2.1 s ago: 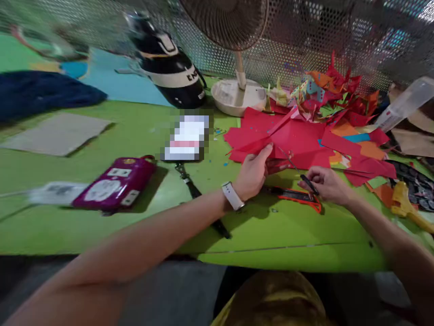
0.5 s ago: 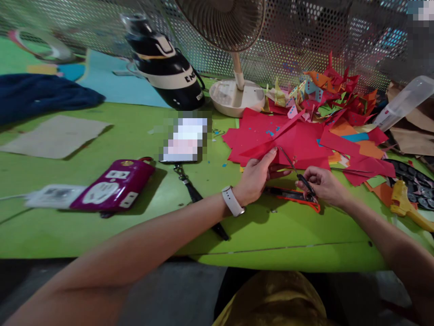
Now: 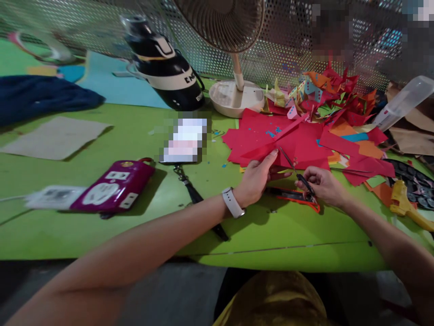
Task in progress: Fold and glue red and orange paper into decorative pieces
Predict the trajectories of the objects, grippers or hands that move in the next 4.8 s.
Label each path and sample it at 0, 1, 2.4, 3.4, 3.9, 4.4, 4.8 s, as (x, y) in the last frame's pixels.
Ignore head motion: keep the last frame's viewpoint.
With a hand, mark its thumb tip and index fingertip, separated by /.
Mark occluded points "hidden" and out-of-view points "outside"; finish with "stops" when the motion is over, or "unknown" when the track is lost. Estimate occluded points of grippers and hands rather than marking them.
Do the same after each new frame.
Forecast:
folded red paper piece: (273, 146) (275, 147) (275, 147) (275, 147) (276, 146) (280, 151) (290, 163)
black-handled scissors: (299, 176) (298, 175) (298, 176) (298, 176) (329, 161) stops
left hand: (281, 149)/(283, 158) (281, 151)/(283, 161) (282, 152)/(286, 158) (281, 149)/(283, 158) (280, 149)/(281, 153) (286, 153)/(285, 159) (295, 161)/(295, 171)
right hand: (289, 184)/(304, 184) (288, 183)/(304, 184) (288, 184)/(303, 185) (288, 186)/(302, 186) (330, 165)/(335, 159) (329, 154)/(326, 145) (306, 164)/(297, 165)

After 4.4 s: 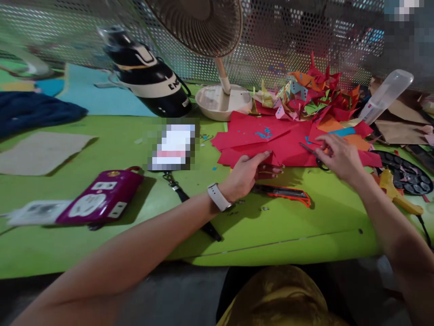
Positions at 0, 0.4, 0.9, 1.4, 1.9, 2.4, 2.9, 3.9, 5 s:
folded red paper piece: (269, 149) (279, 160) (274, 160) (275, 167) (274, 165) (276, 164) (274, 165) stops
left hand: (274, 151)/(274, 157) (283, 158)/(285, 168) (253, 130)/(255, 137) (268, 167)/(276, 164) (265, 163)/(270, 161) (260, 162)/(268, 159) (263, 161)/(268, 159) (261, 167)/(269, 164) (261, 169)/(267, 166)
right hand: (317, 149)/(314, 141) (295, 161)/(288, 162) (292, 157)/(285, 158) (286, 167)/(281, 166) (281, 157)/(282, 160) (294, 159)/(285, 155) (285, 162)/(285, 163) (282, 163)/(282, 166) (278, 161)/(279, 164)

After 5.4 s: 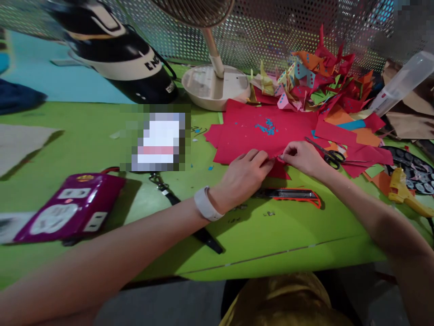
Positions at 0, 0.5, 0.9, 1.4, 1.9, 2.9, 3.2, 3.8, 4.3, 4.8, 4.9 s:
left hand: (264, 167)/(270, 163) (265, 167)/(273, 162) (266, 168)/(275, 164) (265, 168)/(276, 163) (267, 169)/(275, 165) (280, 180)/(281, 168) (280, 180)/(282, 169) (280, 177)/(280, 160) (278, 178)/(278, 169) stops
right hand: (281, 157)/(282, 159) (281, 157)/(282, 156) (281, 156)/(283, 156) (284, 157)/(294, 160) (287, 159)/(296, 162) (293, 161)/(294, 158) (288, 163)/(293, 157) (294, 161)/(297, 159) (286, 162)/(296, 164) (283, 164)/(294, 159) (283, 164)/(295, 159)

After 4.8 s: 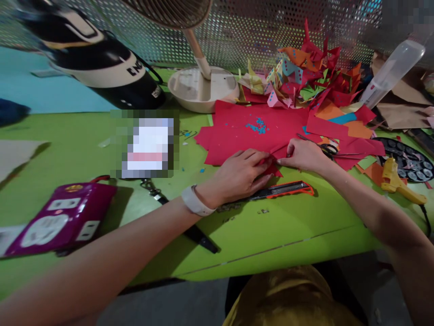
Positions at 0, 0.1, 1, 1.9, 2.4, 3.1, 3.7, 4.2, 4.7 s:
folded red paper piece: (275, 163) (275, 163) (266, 160) (266, 160) (266, 161) (267, 159) (267, 160) (269, 158) (270, 156)
left hand: (272, 176)/(270, 166) (270, 175)/(272, 164) (252, 159)/(262, 155) (256, 159)/(262, 157) (256, 159)/(263, 155) (263, 165)/(266, 158) (264, 168)/(262, 164) (259, 168)/(266, 165) (255, 168)/(268, 162)
right hand: (276, 161)/(288, 156) (277, 161)/(288, 156) (276, 165)/(270, 154) (272, 163)/(273, 162) (272, 160)/(275, 162) (274, 160)/(275, 161) (272, 155)/(277, 157) (274, 155)/(278, 157) (278, 152)/(282, 154)

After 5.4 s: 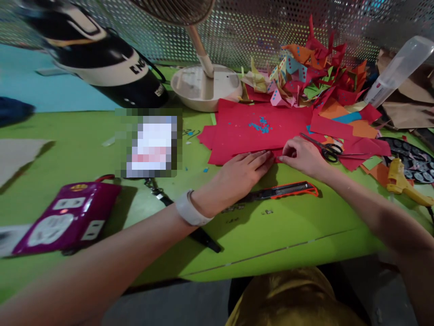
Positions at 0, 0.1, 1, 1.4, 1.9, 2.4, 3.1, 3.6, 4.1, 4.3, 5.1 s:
left hand: (257, 170)/(274, 160) (256, 170)/(274, 161) (257, 172)/(274, 161) (258, 171)/(273, 160) (248, 172)/(267, 165) (274, 160)/(262, 171) (271, 168)/(252, 175) (261, 163)/(262, 160) (266, 172)/(267, 167) (267, 170)/(269, 165) (261, 150)/(261, 150)
right hand: (280, 157)/(284, 157) (280, 158)/(284, 157) (276, 162)/(285, 165) (276, 163)/(286, 166) (274, 163)/(285, 166) (276, 163)/(284, 168) (271, 163)/(283, 167) (274, 163)/(283, 168) (271, 163)/(283, 168) (271, 163)/(283, 169) (277, 162)/(283, 166)

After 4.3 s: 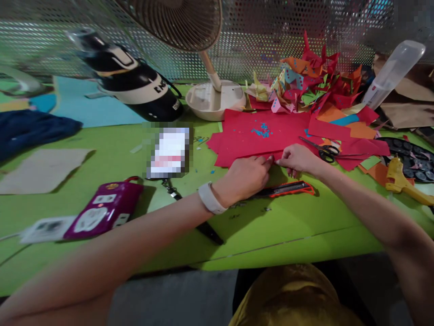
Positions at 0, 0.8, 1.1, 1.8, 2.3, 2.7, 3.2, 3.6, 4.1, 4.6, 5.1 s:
folded red paper piece: (273, 158) (269, 158) (269, 141) (275, 150) (273, 153) (273, 153) (271, 153) (279, 158) (286, 151) (278, 165) (278, 166)
left hand: (266, 171)/(269, 167) (261, 153)/(261, 153) (251, 141)/(253, 144) (267, 149)/(268, 148) (273, 156)/(268, 156) (273, 150)/(270, 154) (274, 152)/(266, 155) (279, 162)/(274, 165) (284, 176)/(274, 183) (284, 170)/(270, 176) (283, 170)/(273, 177)
right hand: (271, 166)/(282, 170) (277, 164)/(282, 167) (277, 137)/(288, 148) (267, 145)/(277, 154) (271, 142)/(287, 151) (271, 144)/(286, 152) (269, 141)/(287, 155) (270, 146)/(277, 149) (279, 134)/(284, 135) (269, 146)/(277, 150) (286, 124)/(293, 133)

